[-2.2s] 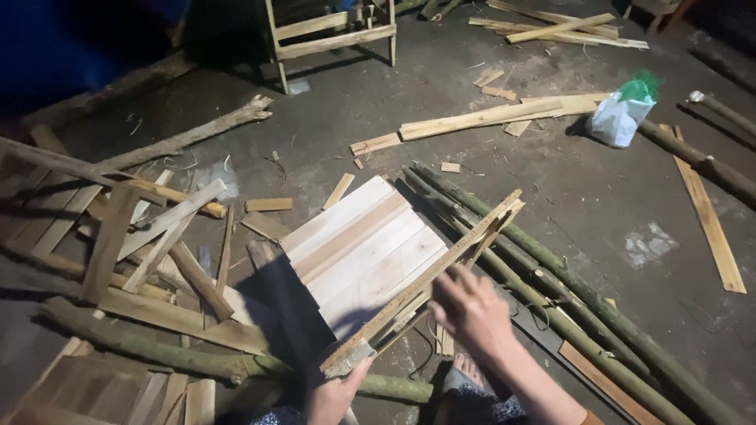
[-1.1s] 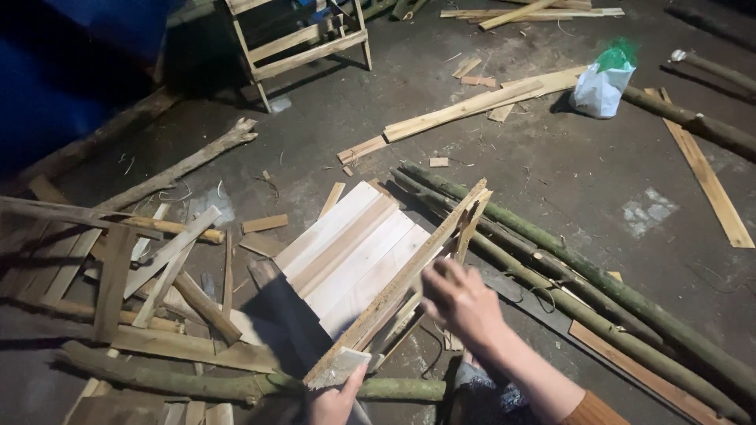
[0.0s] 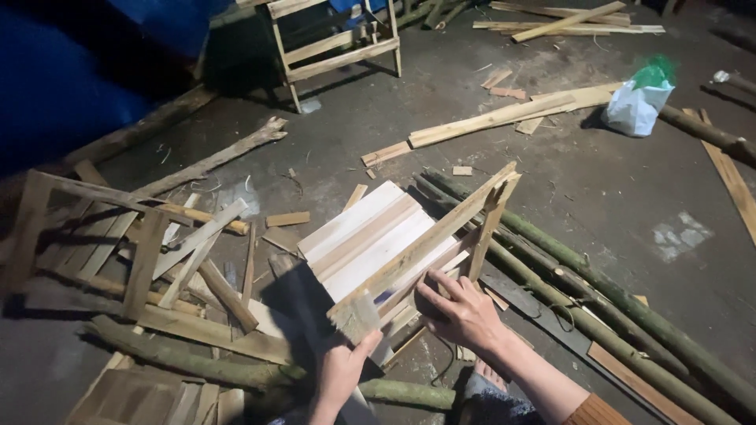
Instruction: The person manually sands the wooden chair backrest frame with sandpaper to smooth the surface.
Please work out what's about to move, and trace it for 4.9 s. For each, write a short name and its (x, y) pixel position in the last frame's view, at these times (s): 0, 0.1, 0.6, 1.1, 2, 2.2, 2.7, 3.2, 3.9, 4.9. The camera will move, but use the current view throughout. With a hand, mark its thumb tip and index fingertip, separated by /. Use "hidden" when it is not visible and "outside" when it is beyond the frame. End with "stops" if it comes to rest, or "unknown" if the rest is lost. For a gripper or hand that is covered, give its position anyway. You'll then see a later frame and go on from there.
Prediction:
small wooden chair: (402, 260) (399, 259) (399, 246) (394, 234) (377, 222) (382, 220) (383, 221) (383, 220) (382, 223) (382, 227)
sandpaper block: (430, 300) (424, 301) (418, 284) (407, 254) (396, 230) (382, 243) (386, 239) (396, 230) (395, 228) (434, 220)
left hand: (375, 338)/(363, 368) (375, 328)/(366, 351) (368, 308)/(361, 327) (355, 277)/(344, 304) (328, 264)/(336, 292) (331, 266)/(337, 291) (334, 267)/(342, 289) (334, 271)/(333, 292) stops
right hand: (426, 315)/(418, 283) (419, 316)/(413, 284) (411, 303)/(403, 272) (398, 270)/(393, 242) (381, 233)/(385, 208) (370, 243)/(371, 219) (375, 242)/(375, 216) (378, 232)/(381, 208) (381, 235)/(383, 209) (414, 226)/(422, 198)

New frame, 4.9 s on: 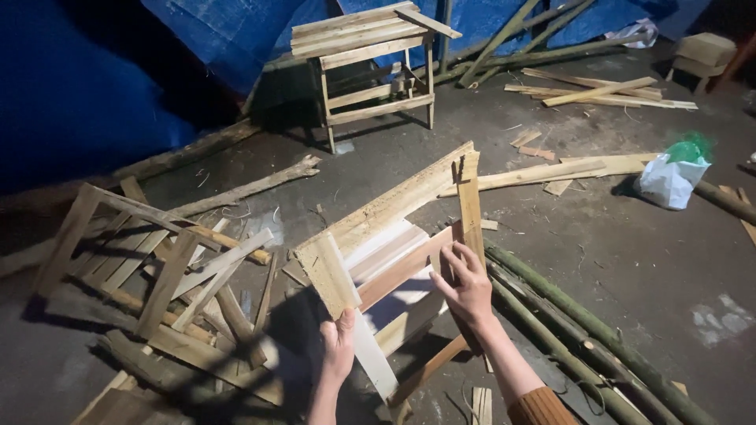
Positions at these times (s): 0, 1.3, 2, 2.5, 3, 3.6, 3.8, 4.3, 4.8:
sandpaper block: (452, 272) (427, 286) (422, 284) (428, 282) (409, 292) (389, 298) (394, 287) stops
right hand: (432, 275)/(443, 248) (414, 290)/(415, 266) (409, 292)/(407, 271) (412, 287)/(409, 268) (397, 296)/(391, 279) (378, 306)/(365, 298) (383, 301)/(375, 293) (377, 310)/(370, 292) (377, 308)/(372, 290)

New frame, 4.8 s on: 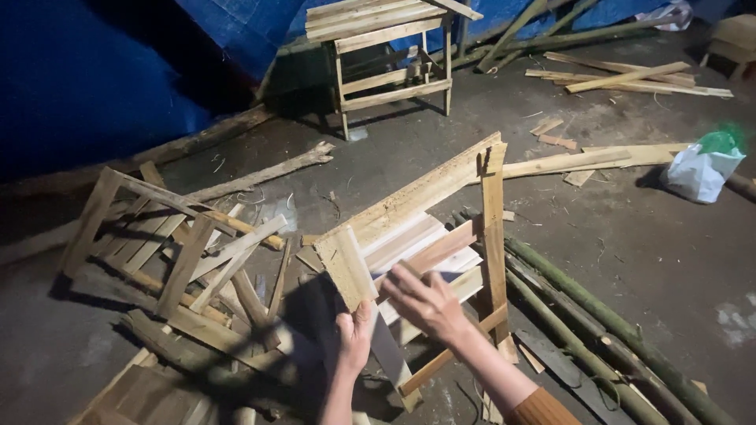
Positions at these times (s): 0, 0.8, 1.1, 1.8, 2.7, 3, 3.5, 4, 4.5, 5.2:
small wooden chair: (418, 262) (417, 264) (418, 263) (417, 263) (420, 265) (419, 264) (410, 252) (401, 241) stops
sandpaper block: (405, 279) (409, 277) (402, 282) (411, 278) (414, 286) (436, 271) (408, 276) (397, 262) (395, 267) (426, 296)
left hand: (365, 307)/(362, 330) (365, 306)/(368, 330) (366, 306)/(365, 332) (364, 308)/(362, 330) (366, 308)/(367, 334) (365, 308)/(361, 334) (349, 285)/(360, 300) (342, 290)/(344, 299) (343, 291)/(344, 304) (344, 293)/(342, 309)
right hand: (391, 298)/(385, 279) (392, 297)/(388, 280) (387, 302)/(382, 283) (396, 293)/(391, 274) (407, 290)/(403, 272) (427, 275)/(426, 258) (398, 277)/(395, 260) (383, 270)/(381, 249) (381, 274)/(379, 251) (414, 298)/(412, 273)

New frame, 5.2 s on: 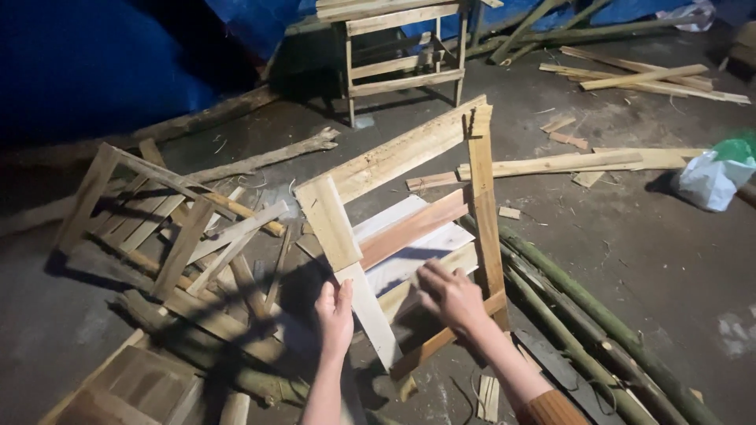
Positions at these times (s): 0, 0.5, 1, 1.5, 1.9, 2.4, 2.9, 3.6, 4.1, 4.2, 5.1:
small wooden chair: (409, 238) (410, 242) (401, 236) (394, 226) stops
sandpaper block: (432, 292) (475, 277) (454, 283) (422, 285) (431, 288) (414, 293) (414, 289) (418, 282) (440, 272) (456, 266) (447, 280)
right hand: (419, 293)/(419, 268) (453, 273)/(464, 252) (439, 284)/(447, 261) (410, 293)/(412, 266) (419, 287)/(423, 264) (401, 292)/(402, 271) (400, 284)/(405, 267) (406, 280)/(408, 261) (432, 266)/(441, 244) (443, 256)/(455, 239) (434, 276)/(443, 255)

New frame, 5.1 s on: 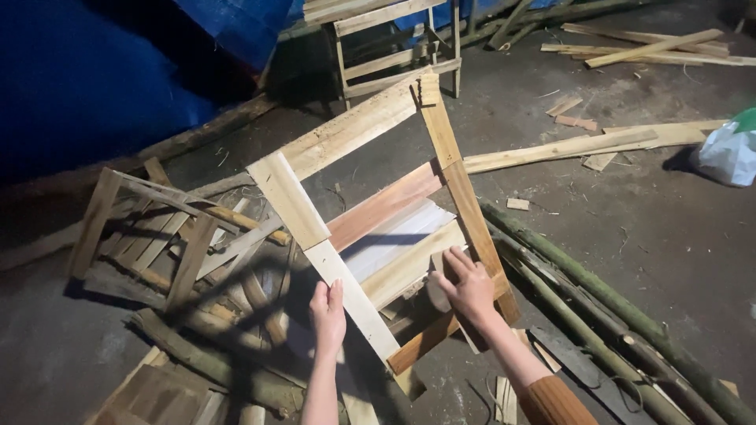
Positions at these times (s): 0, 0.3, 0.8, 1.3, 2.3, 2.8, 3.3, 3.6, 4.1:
sandpaper block: (445, 279) (418, 299) (420, 293) (427, 286) (410, 294) (403, 299) (402, 296) (423, 281) (414, 288)
right hand: (432, 275)/(440, 253) (406, 303)/(406, 277) (407, 300)/(402, 273) (412, 290)/(409, 267) (404, 300)/(397, 274) (399, 305)/(390, 282) (395, 304)/(387, 282) (413, 284)/(408, 265) (409, 292)/(403, 268)

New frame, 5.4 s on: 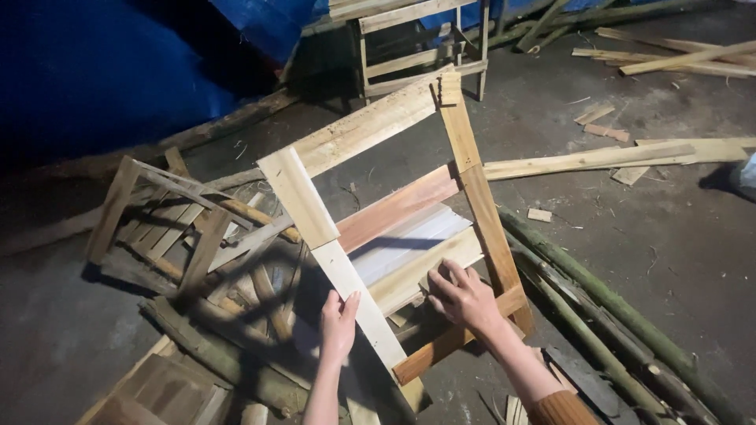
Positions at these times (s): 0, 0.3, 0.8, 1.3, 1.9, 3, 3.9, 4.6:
sandpaper block: (444, 289) (460, 281) (451, 290) (443, 288) (455, 266) (456, 262) (449, 272) (455, 284)
right hand: (435, 286)/(432, 268) (448, 279)/(452, 257) (443, 290)/(442, 268) (434, 287)/(436, 265) (442, 264)/(453, 240) (442, 258)/(452, 237) (438, 272)/(447, 247) (446, 282)/(452, 258)

